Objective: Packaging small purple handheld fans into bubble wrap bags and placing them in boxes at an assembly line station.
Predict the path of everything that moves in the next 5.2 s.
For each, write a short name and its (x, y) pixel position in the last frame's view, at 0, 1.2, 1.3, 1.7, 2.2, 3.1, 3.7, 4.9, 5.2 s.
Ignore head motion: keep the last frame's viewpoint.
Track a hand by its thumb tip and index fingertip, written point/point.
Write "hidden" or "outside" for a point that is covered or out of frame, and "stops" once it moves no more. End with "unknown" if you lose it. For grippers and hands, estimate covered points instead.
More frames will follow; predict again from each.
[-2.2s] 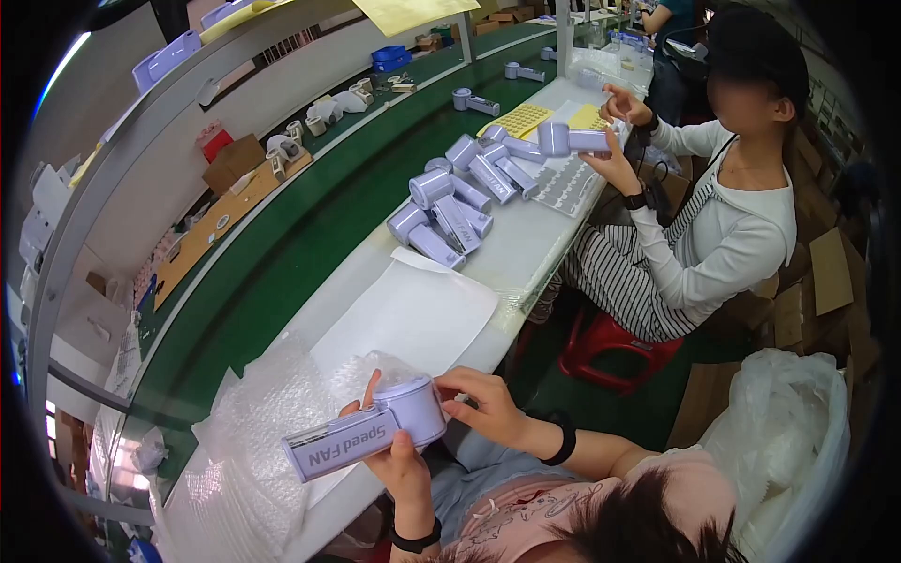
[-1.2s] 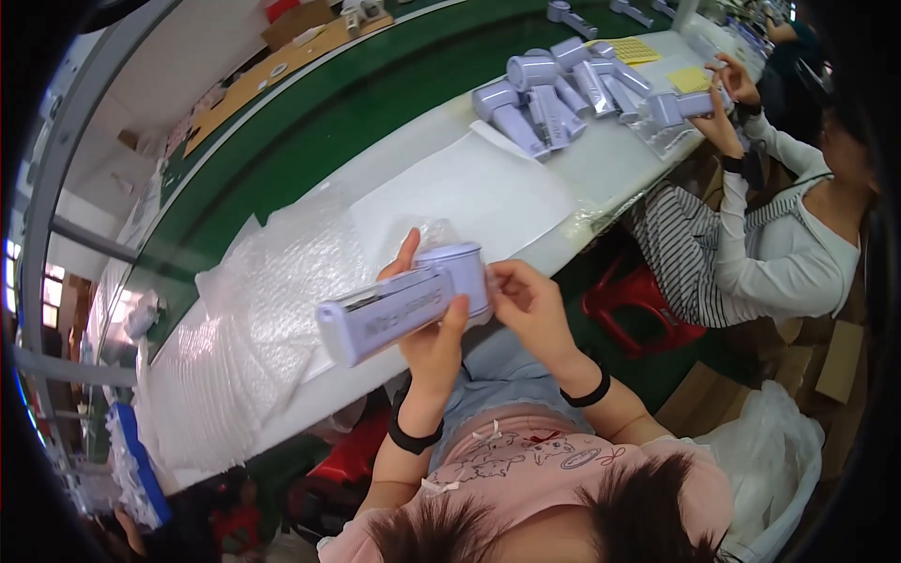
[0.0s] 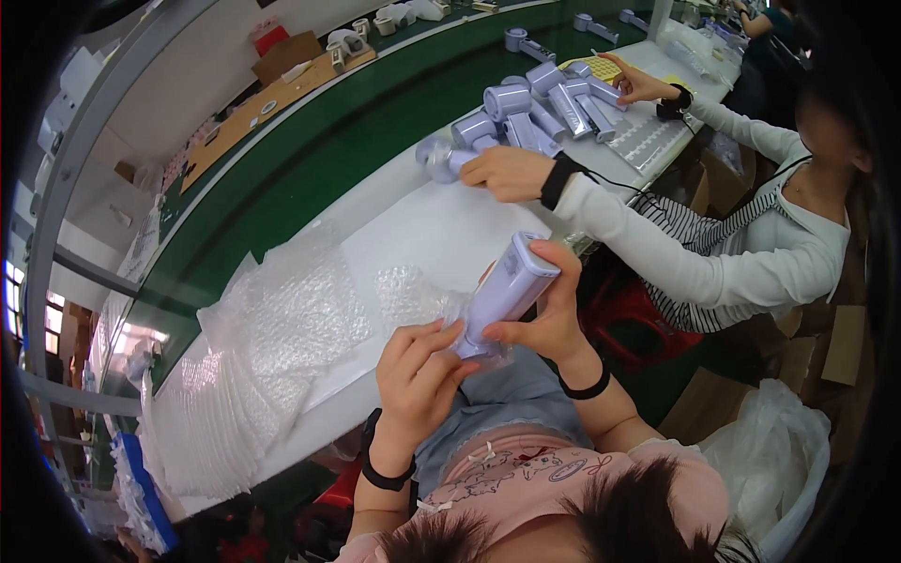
purple handheld fan: (500, 298) (501, 311) (503, 315) (346, 378) (254, 192) (194, 291) stops
clear bubble wrap bag: (429, 307) (483, 365) (489, 357) (385, 377) (243, 195) (192, 289) stops
clear bubble wrap bag: hidden hidden hidden hidden (306, 313) (318, 305) (307, 297) (423, 288) (425, 292)
left hand: (474, 367)/(455, 358) (487, 359)/(426, 308) (515, 395)/(458, 312) (388, 405)/(331, 370) (282, 206)/(294, 191) (319, 249)/(317, 234) (385, 354)/(351, 319) (394, 364)/(408, 327) (399, 362)/(405, 335)
right hand: (480, 335)/(535, 244) (501, 347)/(490, 269) (514, 344)/(503, 270) (493, 310)/(483, 275) (477, 292)/(470, 282) (471, 291)/(465, 283) (540, 272)/(533, 269) (489, 305)/(476, 293) (496, 310)/(481, 303)

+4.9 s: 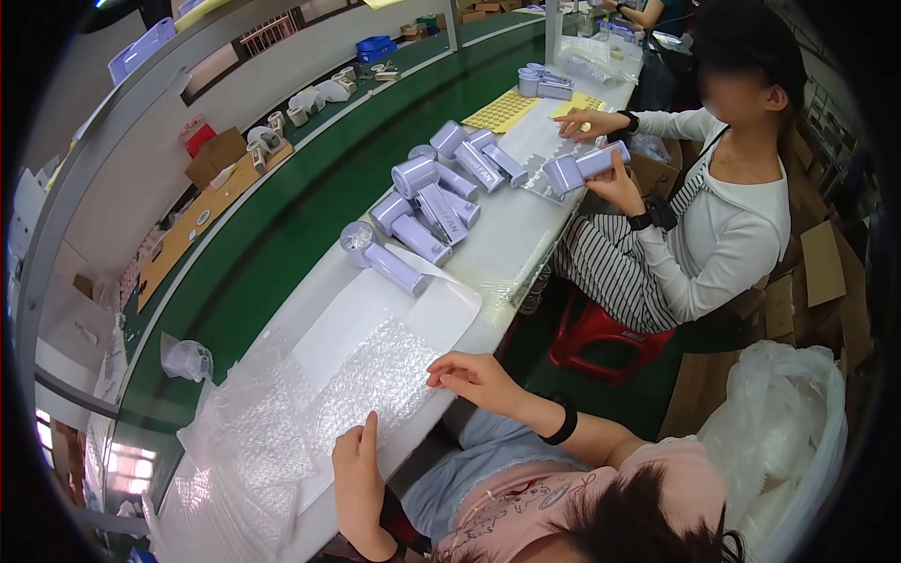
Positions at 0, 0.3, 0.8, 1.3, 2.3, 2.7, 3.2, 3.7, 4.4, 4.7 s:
purple handheld fan: (381, 258) (381, 258) (381, 258) (381, 258) (377, 255) (410, 294) (471, 367) (454, 385) (404, 395) (348, 409)
clear bubble wrap bag: (373, 383) (377, 385) (391, 415) (377, 416) (360, 393) (345, 385) (356, 428) (349, 435) (349, 440) (397, 421)
left hand: (370, 455)/(372, 419) (374, 452)/(372, 426) (363, 464)/(364, 458) (366, 454)/(361, 436) (414, 443)/(409, 430) (399, 422)/(392, 411) (410, 407)/(406, 410) (392, 406)/(392, 408) (413, 404)/(377, 376) (392, 405)/(360, 385)
right hand: (443, 380)/(428, 372) (451, 384)/(436, 380) (461, 379)/(463, 401) (445, 424)/(439, 422) (381, 287)/(380, 251) (451, 312)/(412, 291) (508, 410)/(479, 359) (493, 397)/(462, 365) (433, 389)/(417, 383) (422, 404)/(428, 398)

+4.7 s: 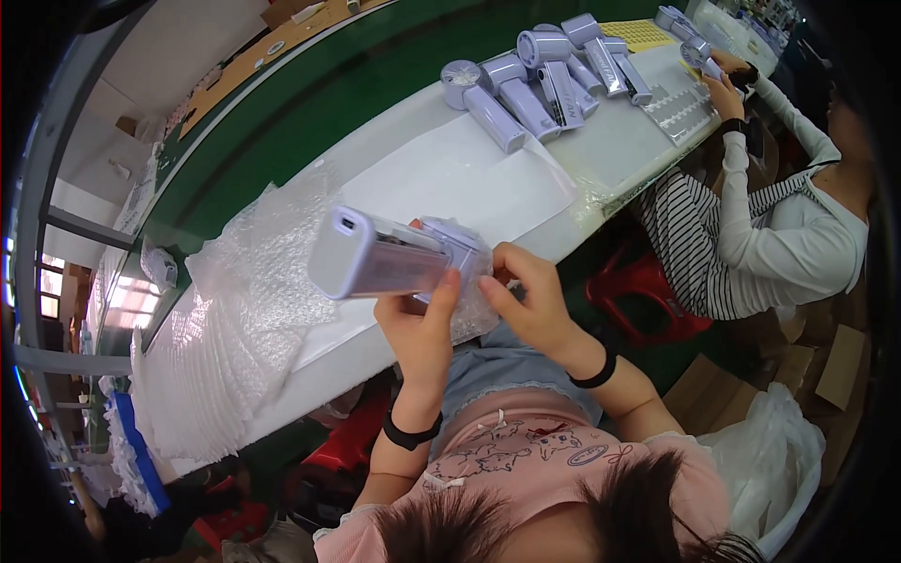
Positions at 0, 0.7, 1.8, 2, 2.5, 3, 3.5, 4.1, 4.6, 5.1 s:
purple handheld fan: (401, 259) (531, 227) (591, 178) (598, 173) (515, 273) (436, 301) (239, 99) (192, 182) stops
clear bubble wrap bag: (458, 289) (450, 275) (538, 246) (558, 253) (522, 300) (440, 304) (244, 92) (192, 182) stops
clear bubble wrap bag: hidden hidden hidden hidden hidden hidden (300, 245) (307, 246) (403, 207) (383, 204)
left hand: (453, 270)/(421, 236) (493, 291)/(471, 233) (442, 338)/(449, 330) (441, 327)/(449, 325) (401, 308)/(399, 309) (450, 360)/(385, 255) (237, 167)/(258, 121) (340, 231)/(298, 219) (379, 276)/(398, 227) (369, 298)/(400, 252)
right hand: (482, 280)/(490, 276) (535, 237)/(569, 156) (478, 262)/(520, 156) (479, 266)/(505, 156) (466, 329)/(425, 252) (452, 357)/(428, 282) (492, 241)/(486, 228) (505, 245)/(497, 236) (514, 201)/(492, 188) (466, 228)/(465, 215)

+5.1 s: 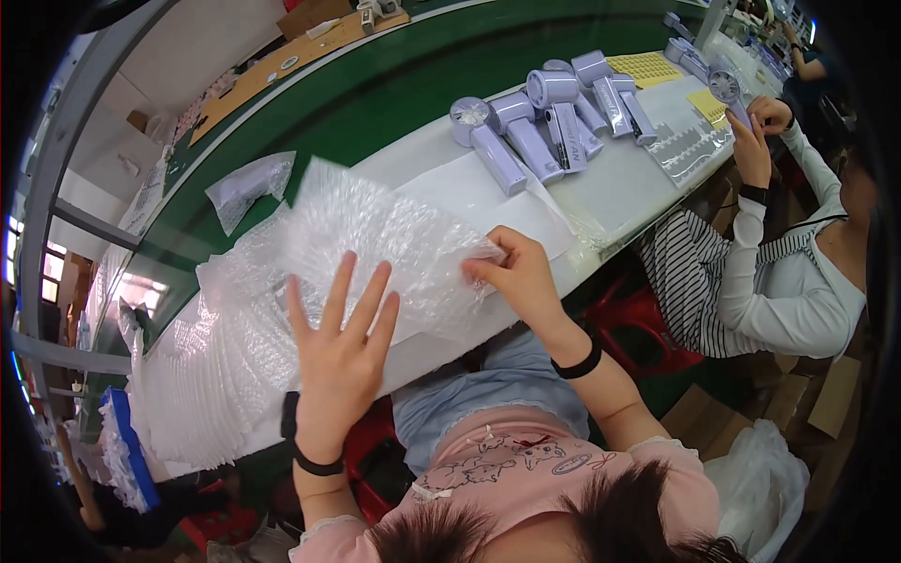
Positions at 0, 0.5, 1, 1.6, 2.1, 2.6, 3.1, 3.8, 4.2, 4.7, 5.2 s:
purple handheld fan: (487, 144) (487, 144) (465, 160) (479, 312) (460, 315) (382, 329) (439, 314) (468, 292) (432, 354) (417, 373) (206, 221)
clear bubble wrap bag: (387, 246) (372, 285) (377, 294) (361, 293) (350, 299) (407, 292) (425, 291) (428, 320) (435, 386) (429, 378) (213, 220)
left hand: (371, 335)/(402, 295) (431, 329)/(423, 296) (431, 313)/(424, 298) (409, 307)/(406, 296) (452, 335)/(421, 278) (423, 327)/(376, 283) (431, 326)/(396, 277) (397, 327)/(383, 322) (397, 345)/(389, 348) (456, 374)/(403, 347) (221, 221)/(220, 194)
right hand: (466, 270)/(466, 257) (496, 195)/(502, 166) (497, 188)/(490, 152) (515, 353)/(498, 307) (490, 347)/(472, 297) (439, 322)/(432, 285) (441, 339)/(456, 261) (450, 323)/(549, 224) (450, 384)/(419, 286) (457, 397)/(426, 327) (490, 291)/(482, 278)

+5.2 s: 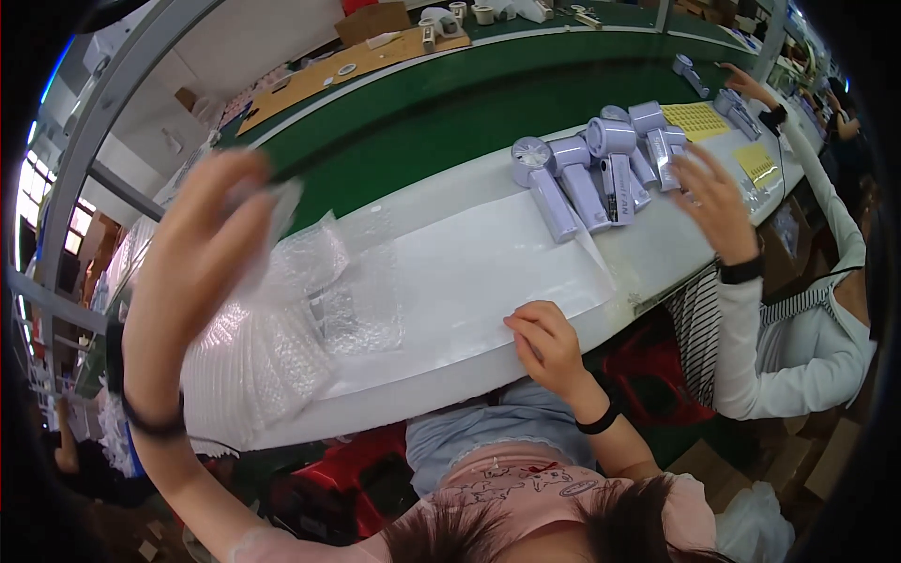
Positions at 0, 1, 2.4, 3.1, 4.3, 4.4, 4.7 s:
purple handheld fan: (253, 225) (213, 277) stops
clear bubble wrap bag: (262, 225) (213, 277) stops
purple handheld fan: (545, 189) (545, 189) (565, 303) (511, 334) (478, 352) (487, 351) (523, 333)
clear bubble wrap bag: (359, 289) (354, 284) (402, 331) (388, 334) (405, 356) (402, 358) (469, 410)
left hand: (270, 228)/(273, 202) (395, 312)/(357, 295) (472, 354)/(460, 346) (433, 334)/(428, 325) (479, 351)/(444, 301) (480, 353)/(447, 301) (456, 372)/(441, 324)
right hand: (525, 329)/(520, 317) (534, 279)/(505, 236) (602, 289)/(605, 265) (568, 306)/(569, 292) (483, 347)/(498, 318) (483, 352)/(501, 312) (532, 328)/(566, 239)

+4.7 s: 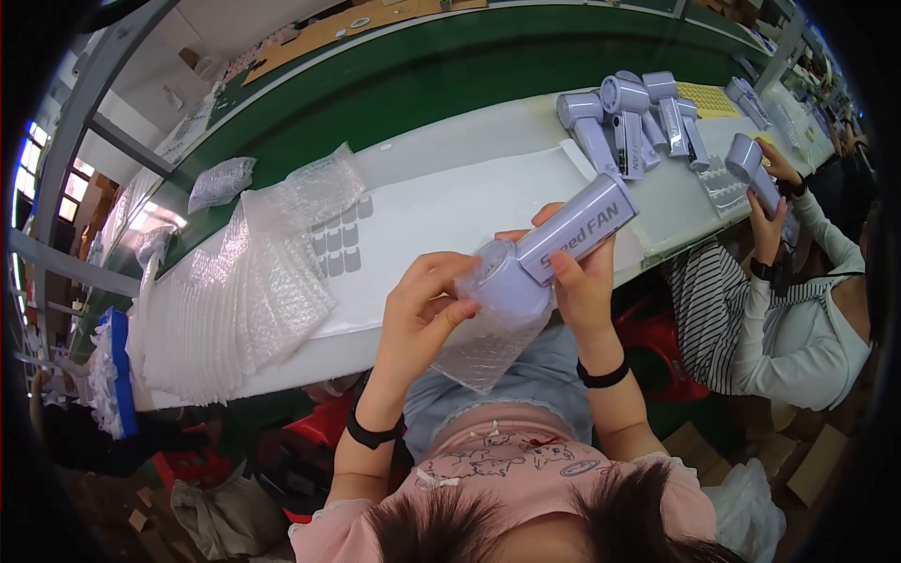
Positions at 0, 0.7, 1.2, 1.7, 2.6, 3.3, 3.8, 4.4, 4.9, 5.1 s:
purple handheld fan: (552, 248) (530, 296) (490, 348) (374, 315) (284, 137) (234, 169) stops
clear bubble wrap bag: (490, 331) (505, 359) (491, 369) (377, 320) (286, 134) (234, 169) stops
purple handheld fan: (626, 124) (626, 124) (626, 124) (626, 124) (626, 124) (626, 124) (618, 125) (616, 174) (526, 206) (528, 203)
clear bubble wrap bag: (313, 191) (313, 191) (313, 191) (313, 191) (313, 191) (396, 195) (445, 233) (422, 266) (408, 260) (413, 251)
left hand: (469, 303)/(457, 251) (489, 356)/(468, 341) (490, 344)/(461, 307) (379, 385)/(333, 295) (307, 148)/(298, 121) (366, 176)/(385, 165) (448, 340)/(480, 301) (373, 321)/(382, 288) (467, 304)/(464, 261) (451, 303)/(458, 265)
right hand: (555, 254)/(587, 177) (526, 353)/(525, 224) (478, 394)/(479, 334) (467, 361)/(458, 327) (526, 279)/(519, 267) (602, 242)/(597, 232) (614, 134)/(632, 132) (616, 202)/(629, 183) (539, 225)/(552, 204) (530, 267)/(533, 248)

